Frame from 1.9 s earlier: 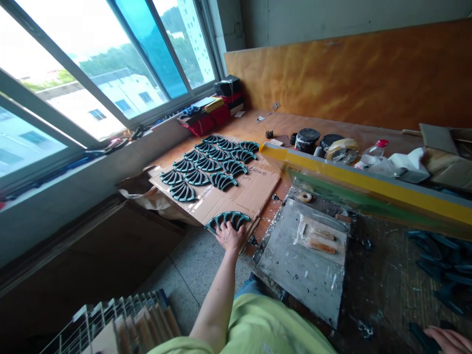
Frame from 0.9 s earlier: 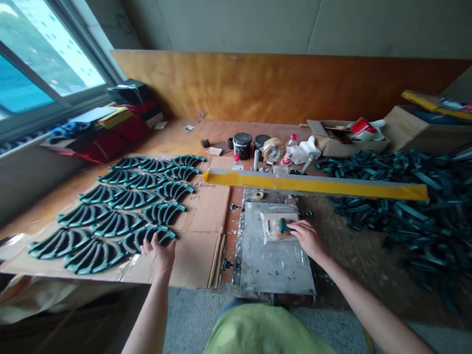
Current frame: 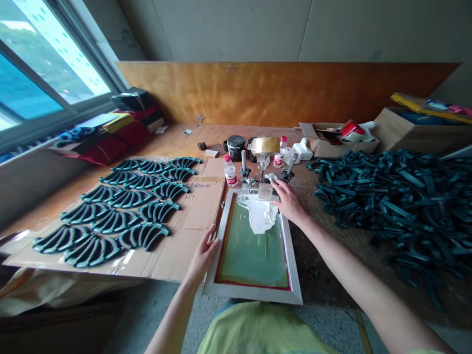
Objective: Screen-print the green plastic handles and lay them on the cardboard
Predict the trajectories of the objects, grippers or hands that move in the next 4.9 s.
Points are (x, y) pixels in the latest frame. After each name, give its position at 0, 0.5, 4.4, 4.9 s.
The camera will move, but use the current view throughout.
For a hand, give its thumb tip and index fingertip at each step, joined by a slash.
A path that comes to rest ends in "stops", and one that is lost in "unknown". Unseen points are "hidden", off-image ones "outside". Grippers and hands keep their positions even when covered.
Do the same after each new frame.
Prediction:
screen-printing frame with green mesh and yellow tape: (254, 246) (255, 244) (292, 185) (292, 185)
small ink-covered squeegee: (265, 192) (266, 226) hidden (269, 174)
loose heap of green plastic handles: hidden hidden (346, 225) (318, 230)
left hand: (220, 238)/(216, 227) (222, 239)/(221, 232) (359, 203)/(354, 202) (333, 212)/(329, 211)
right hand: (276, 199)/(273, 187) (274, 224)/(268, 228) (403, 231)/(395, 227) unknown

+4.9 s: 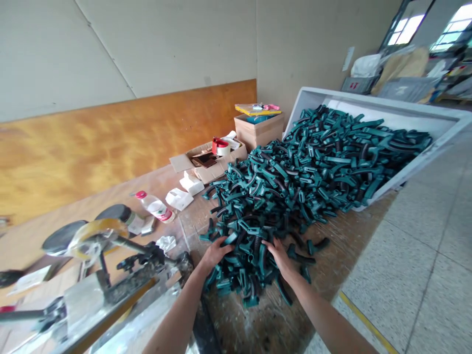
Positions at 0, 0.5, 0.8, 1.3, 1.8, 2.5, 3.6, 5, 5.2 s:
screen-printing frame with green mesh and yellow tape: (100, 320) (100, 320) (100, 320) (100, 320) outside outside outside outside outside
small ink-covered squeegee: (83, 300) (83, 300) (83, 300) hidden hidden (127, 330) (103, 292) hidden hidden
green plastic handle: hidden (261, 261) outside outside outside hidden hidden hidden hidden
left hand: (233, 245)/(234, 243) (230, 259)/(226, 244) (186, 351)/(196, 324) outside unknown

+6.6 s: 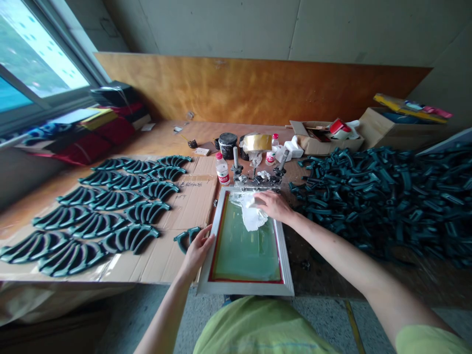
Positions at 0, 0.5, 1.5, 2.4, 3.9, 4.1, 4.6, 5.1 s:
screen-printing frame with green mesh and yellow tape: (247, 239) (251, 177) (243, 171) hidden hidden (248, 169) (232, 169) (232, 169)
small ink-covered squeegee: (257, 201) hidden hidden (261, 186) (263, 176) hidden hidden hidden
green plastic handle: hidden (259, 220) (173, 252) (180, 251) stops
green plastic handle: hidden hidden (296, 207) hidden hidden (259, 219) (175, 259) (172, 266)
left hand: (214, 234)/(212, 226) (192, 175)/(207, 182) (183, 245)/(180, 251) unknown
right hand: (257, 207)/(252, 200) (275, 202)/(277, 196) (299, 211)/(293, 205) (271, 194)/(268, 184) (285, 184)/(285, 178) (265, 222)/(264, 211) (284, 223)/(274, 221) (296, 219)/(292, 211)

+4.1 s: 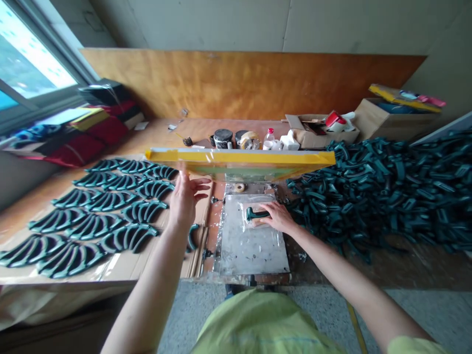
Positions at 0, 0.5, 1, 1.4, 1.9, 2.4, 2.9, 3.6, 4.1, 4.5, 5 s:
screen-printing frame with green mesh and yellow tape: (243, 164) (227, 165) (227, 165) (236, 165) (246, 233) (246, 234) (246, 234) (242, 168) (248, 166) stops
small ink-covered squeegee: hidden hidden hidden hidden (258, 182) (258, 215) (256, 213) hidden hidden hidden hidden
green plastic handle: (256, 213) (173, 256) (171, 263) (167, 261) (163, 258) stops
green plastic handle: hidden hidden (296, 206) (253, 214) hidden hidden hidden (256, 213) (212, 243) (153, 273) (156, 268)
left hand: (186, 173)/(200, 175) (180, 253)/(189, 258) (174, 242)/(167, 254) (186, 168)/(196, 176) (212, 231)/(205, 221) (214, 231)/(209, 224) (213, 231)/(208, 223) (185, 168)/(199, 175) (206, 240)/(213, 245) (160, 269)/(171, 270) (162, 264)/(168, 275)
right hand: (263, 217)/(261, 206) (281, 216)/(271, 215) (292, 213)/(288, 205) (253, 220)/(253, 219) (268, 189)/(265, 179) (261, 216)/(257, 219) (255, 216)/(251, 213) (266, 208)/(266, 200) (260, 222)/(256, 222) (294, 212)/(291, 211) (292, 211)/(288, 209)

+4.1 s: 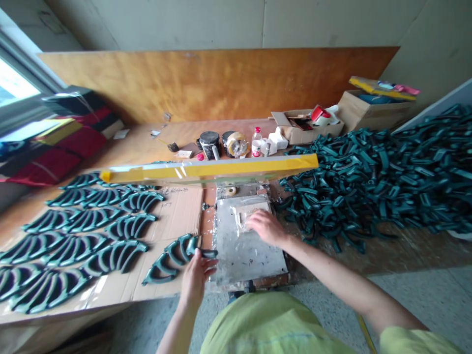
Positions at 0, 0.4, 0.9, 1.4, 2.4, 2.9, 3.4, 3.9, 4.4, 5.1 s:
screen-printing frame with green mesh and yellow tape: (221, 174) (221, 174) (221, 174) (221, 174) (221, 174) (221, 174) (221, 174) (221, 174) (233, 232) (236, 240)
small ink-covered squeegee: hidden hidden hidden hidden (243, 172) (243, 172) (243, 172) (243, 172) (243, 172) (250, 216)
green plastic handle: (185, 245) (185, 245) (185, 245) (186, 243) (181, 164) (188, 160) (191, 164) stops
green plastic handle: (175, 252) (175, 252) (175, 252) (176, 252) (173, 165) (181, 161) (184, 166) stops
green plastic handle: (163, 263) (163, 263) (163, 263) (165, 260) (168, 167) (176, 163) (178, 168) stops
green plastic handle: (153, 276) (153, 276) (153, 276) (154, 272) (160, 168) (168, 166) (172, 170) stops
green plastic handle: (204, 254) (144, 293) (147, 287) (146, 284) (153, 171) (163, 170) (166, 172) stops
green plastic handle: hidden (282, 203) (279, 206) (269, 211) hidden hidden (239, 217) (245, 217) hidden hidden
left hand: (198, 251)/(206, 255) (152, 287)/(165, 286) (153, 282)/(161, 292) (189, 249)/(173, 259) (185, 170)/(178, 169) (190, 166)/(182, 165) (191, 199)/(190, 198) (177, 216)/(180, 213) (174, 217)/(190, 217) (206, 243)/(204, 233)
right hand: (253, 225)/(250, 226) (287, 210)/(284, 209) (285, 209)/(281, 208) (275, 214)/(272, 213) unknown

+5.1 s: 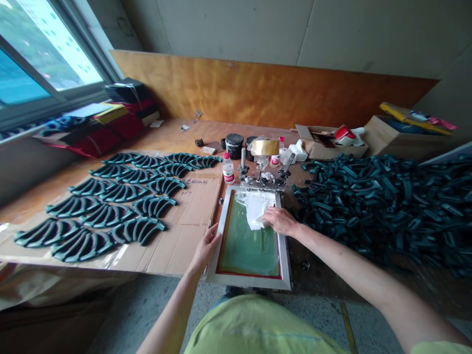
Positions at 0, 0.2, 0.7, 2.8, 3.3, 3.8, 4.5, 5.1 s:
screen-printing frame with green mesh and yellow tape: (250, 237) (251, 236) (251, 238) hidden (251, 236) (251, 236) (253, 228) (251, 174)
small ink-covered squeegee: (264, 218) (266, 209) (260, 189) (262, 177) (259, 192) (268, 212) (263, 183) hidden
green plastic handle: hidden hidden hidden (259, 218) hidden hidden hidden (248, 221)
right hand: (270, 219)/(264, 222) (267, 215)/(264, 218) (262, 195)/(258, 181) (266, 221)/(259, 215) (261, 198)/(259, 190) (271, 217)/(266, 221) (277, 181)/(277, 169) (254, 232)/(255, 231)

